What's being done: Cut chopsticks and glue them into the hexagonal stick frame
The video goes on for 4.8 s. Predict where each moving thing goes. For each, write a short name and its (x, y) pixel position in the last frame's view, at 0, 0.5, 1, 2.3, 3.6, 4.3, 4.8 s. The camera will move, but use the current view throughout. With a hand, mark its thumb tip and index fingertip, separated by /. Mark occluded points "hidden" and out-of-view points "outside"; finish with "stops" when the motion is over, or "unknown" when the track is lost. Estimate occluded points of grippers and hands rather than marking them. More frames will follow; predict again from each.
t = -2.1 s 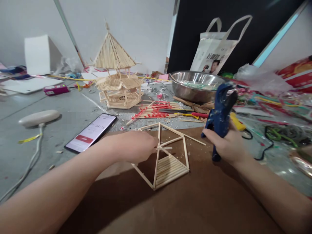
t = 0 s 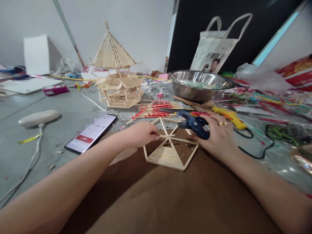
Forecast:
blue pipe cutter: (196, 125) (195, 126) (193, 127) (193, 127) (192, 137) (192, 141) (192, 141)
hexagonal stick frame: (169, 142) (171, 149) stops
long wooden chopstick: (142, 135) (139, 138) (139, 139) (139, 137) (165, 136) (170, 141) (171, 141)
left hand: (160, 138)/(157, 140) (161, 143)/(160, 145) (161, 144)/(159, 145) (158, 144)/(158, 147) (177, 132)/(171, 139) (180, 138)/(182, 143) (180, 139)/(182, 141)
right hand: (192, 135)/(200, 115) (191, 135)/(199, 116) (190, 136)/(198, 116) (190, 136)/(197, 117) (192, 145)/(191, 126) (190, 149)/(190, 130) (190, 150)/(190, 134)

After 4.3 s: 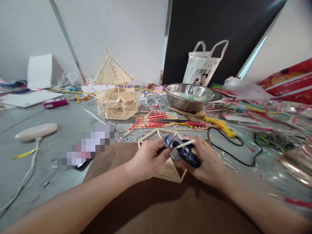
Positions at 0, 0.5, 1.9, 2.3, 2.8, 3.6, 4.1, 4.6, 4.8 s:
long wooden chopstick: (164, 152) (165, 152) (164, 151) (163, 149) (164, 151) (163, 149) (165, 152) (161, 149) (157, 149)
left hand: (173, 149)/(175, 153) (173, 149)/(175, 152) (175, 150)/(170, 161) (173, 149)/(174, 155) (175, 149)/(172, 160) (170, 151)/(173, 155) (176, 152)/(178, 165) (174, 148)/(178, 151) (170, 143)/(171, 149)
right hand: (184, 159)/(183, 141) (184, 160)/(183, 144) (184, 160)/(182, 145) (186, 159)/(182, 147) (185, 160)/(182, 146) (185, 160)/(182, 145) (186, 162)/(182, 148) (186, 159)/(182, 147) (184, 157)/(182, 154)

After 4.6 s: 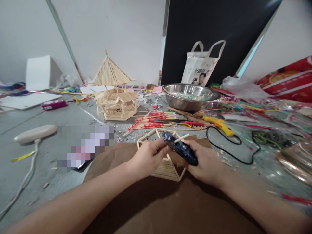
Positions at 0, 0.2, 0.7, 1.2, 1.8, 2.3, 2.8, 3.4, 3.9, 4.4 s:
blue pipe cutter: (183, 150) (182, 147) (181, 147) (181, 147) (183, 147) (183, 148) (183, 150) (183, 151) (184, 149) (186, 142)
long wooden chopstick: (160, 149) (156, 149) (155, 150) (156, 150) (158, 149) (157, 150) (158, 157) (157, 155) (157, 152) (145, 149)
left hand: (173, 147)/(176, 151) (169, 142)/(170, 149) (166, 144)/(165, 151) (167, 144)/(165, 150) (169, 142)/(172, 146) (172, 145)/(172, 151) (170, 149)/(170, 157) (170, 147)/(170, 155) (173, 143)/(171, 151) (164, 140)/(162, 145)
right hand: (185, 159)/(181, 146) (183, 156)/(181, 153) (184, 159)/(179, 154) (184, 158)/(180, 156) (183, 159)/(181, 150) (187, 161)/(180, 142) (185, 161)/(179, 143) (186, 162)/(179, 150) (185, 159)/(181, 149) (186, 150)/(188, 148)

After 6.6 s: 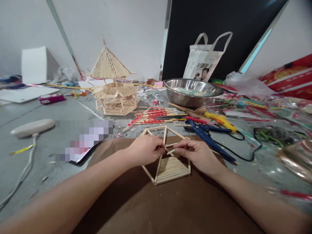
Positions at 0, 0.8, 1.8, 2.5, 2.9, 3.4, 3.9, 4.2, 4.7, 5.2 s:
blue pipe cutter: (202, 131) (202, 131) (202, 131) (202, 131) (202, 131) (202, 131) (200, 131) (202, 130) (203, 128) (217, 114)
short chopstick piece: (171, 151) (169, 154) (169, 153) (170, 154) (169, 154) (169, 154) (165, 145) (164, 138) (160, 139) (164, 132)
left hand: (164, 149)/(163, 151) (168, 154)/(167, 155) (170, 156)/(165, 159) (168, 156)/(166, 158) (168, 154)/(163, 160) (170, 155)/(168, 157) (169, 146)/(166, 150) (165, 139)/(165, 144) (159, 132)/(156, 135) (166, 134)/(162, 137)
right hand: (175, 151)/(173, 149) (173, 155)/(170, 155) (173, 156)/(170, 157) (175, 154)/(171, 155) (174, 154)/(172, 156) (175, 154)/(172, 156) (194, 132)/(194, 130) (201, 134)/(208, 133) (206, 131)/(210, 132) (201, 127)/(204, 123)

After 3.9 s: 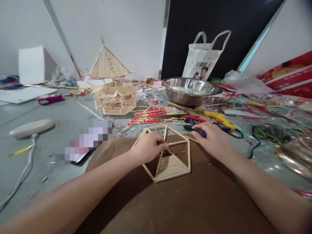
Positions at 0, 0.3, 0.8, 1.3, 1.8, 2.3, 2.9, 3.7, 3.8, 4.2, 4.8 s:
blue pipe cutter: (200, 130) (201, 128) (203, 126) (216, 113) (216, 119) (218, 124) (184, 143) stops
short chopstick piece: (165, 144) (164, 137) (160, 138) (163, 131) (163, 132) (165, 137) (171, 143) (172, 145) (172, 145) (173, 145) (175, 142)
left hand: (168, 145)/(166, 149) (165, 138)/(165, 143) (159, 131)/(156, 134) (166, 133)/(161, 136) (169, 134)/(164, 136) (170, 139)/(166, 141) (172, 141)/(170, 144) (174, 142)/(172, 147) (173, 141)/(171, 145) (175, 140)/(173, 144) (177, 146)/(174, 150)
right hand: (194, 131)/(193, 129) (201, 132)/(207, 132) (206, 129)/(209, 130) (201, 126)/(204, 122) (201, 137)/(192, 134) (199, 138)/(199, 136) (181, 152)/(181, 135) (182, 153)/(183, 137) stops

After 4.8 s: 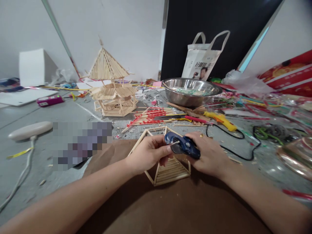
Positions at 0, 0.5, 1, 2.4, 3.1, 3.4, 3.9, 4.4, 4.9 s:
blue pipe cutter: (185, 145) (183, 145) (183, 145) (181, 145) (183, 151) (182, 151) (182, 151) (182, 150) (181, 147)
short chopstick piece: (174, 144) (172, 143) (173, 143) (167, 145) (175, 153) (175, 153) (175, 152) (173, 149) (170, 146)
left hand: (176, 147)/(173, 152) (173, 146)/(171, 153) (173, 147)/(171, 155) (168, 147)/(166, 155) (178, 154)/(169, 164) (177, 155)/(169, 165) (176, 154)/(170, 164) (175, 153)/(166, 162) (172, 148)/(166, 159)
right hand: (182, 152)/(183, 139) (183, 153)/(182, 139) (183, 154)/(182, 140) (184, 153)/(180, 140) (186, 158)/(178, 141) (185, 158)/(176, 141) (186, 158)/(178, 143) (184, 156)/(182, 145) (183, 153)/(182, 143)

